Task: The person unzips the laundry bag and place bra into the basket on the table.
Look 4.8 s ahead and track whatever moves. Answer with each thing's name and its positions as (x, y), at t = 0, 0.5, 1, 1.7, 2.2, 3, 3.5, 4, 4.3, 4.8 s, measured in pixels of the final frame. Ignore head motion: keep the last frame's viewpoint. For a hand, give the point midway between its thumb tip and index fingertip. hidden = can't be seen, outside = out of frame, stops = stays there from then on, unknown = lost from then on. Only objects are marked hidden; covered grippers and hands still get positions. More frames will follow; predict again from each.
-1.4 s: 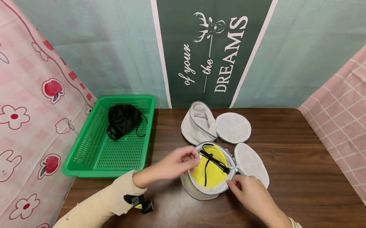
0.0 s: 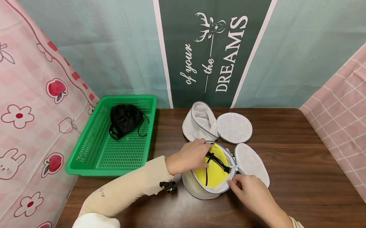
yellow bra with black straps: (213, 168) (213, 167) (212, 169) (212, 171) (211, 172) (210, 165) (211, 161) (211, 156) (208, 149) (194, 138)
left hand: (213, 159) (213, 156) (218, 156) (218, 160) (218, 160) (216, 153) (216, 145) (212, 137) (205, 129) (187, 118)

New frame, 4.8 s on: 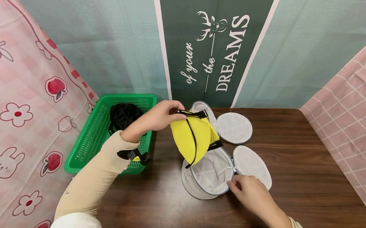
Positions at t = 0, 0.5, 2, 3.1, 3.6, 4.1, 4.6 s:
yellow bra with black straps: (194, 137) (170, 128) (119, 146) (120, 148) stops
left hand: (188, 118) (162, 110) (112, 135) (111, 139) (111, 141) (110, 141) (114, 130)

